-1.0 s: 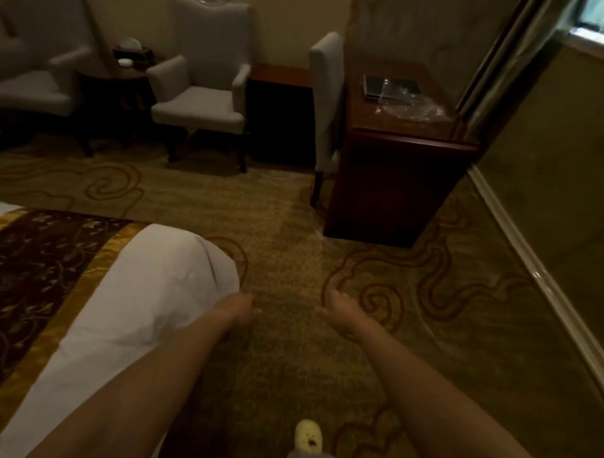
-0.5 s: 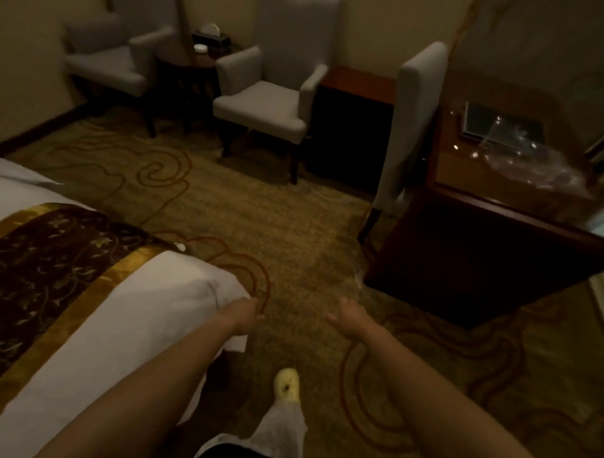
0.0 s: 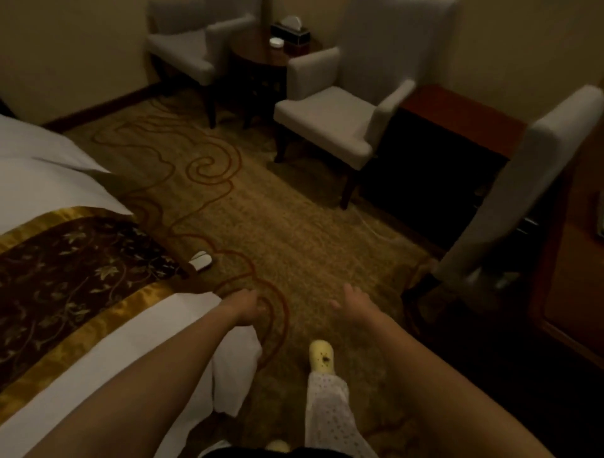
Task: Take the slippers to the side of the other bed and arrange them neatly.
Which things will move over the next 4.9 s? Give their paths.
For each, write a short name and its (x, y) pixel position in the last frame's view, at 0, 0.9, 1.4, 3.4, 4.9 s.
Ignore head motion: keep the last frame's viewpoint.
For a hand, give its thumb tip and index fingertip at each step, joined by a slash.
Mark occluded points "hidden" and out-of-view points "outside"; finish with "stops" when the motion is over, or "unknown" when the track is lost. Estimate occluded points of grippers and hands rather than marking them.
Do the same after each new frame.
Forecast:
white slipper with dark trim: (199, 261) (199, 261) (199, 261) (194, 275) (203, 277)
left hand: (264, 307)/(257, 298) (192, 191)/(189, 201) (160, 184)/(159, 194) (198, 275)/(197, 279) (212, 275)/(212, 288)
right hand: (330, 300)/(343, 284) (222, 161)/(223, 158) (167, 145)/(163, 147) (184, 262)/(179, 263) (195, 268)/(182, 270)

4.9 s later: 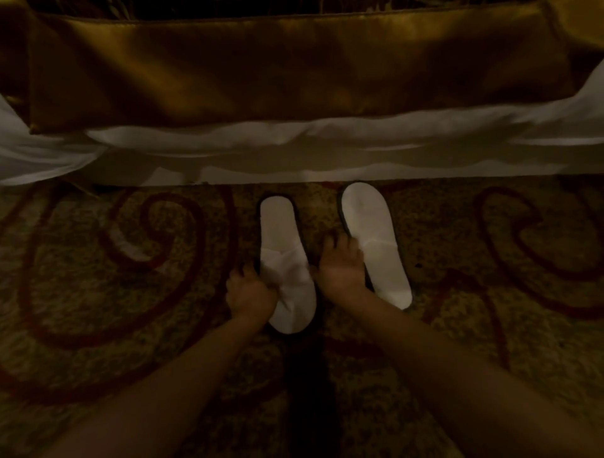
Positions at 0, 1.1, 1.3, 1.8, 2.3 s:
white slipper with dark trim: (377, 245) (355, 248) (366, 256) (376, 260) (393, 241)
left hand: (273, 283)/(244, 263) (335, 247)/(319, 237) (347, 272)/(333, 265) (310, 274)/(302, 250) (307, 304)/(296, 270)
right hand: (313, 257)/(333, 231) (387, 239)/(398, 199) (382, 248)/(381, 255) (389, 252)/(404, 243) (372, 284)/(394, 249)

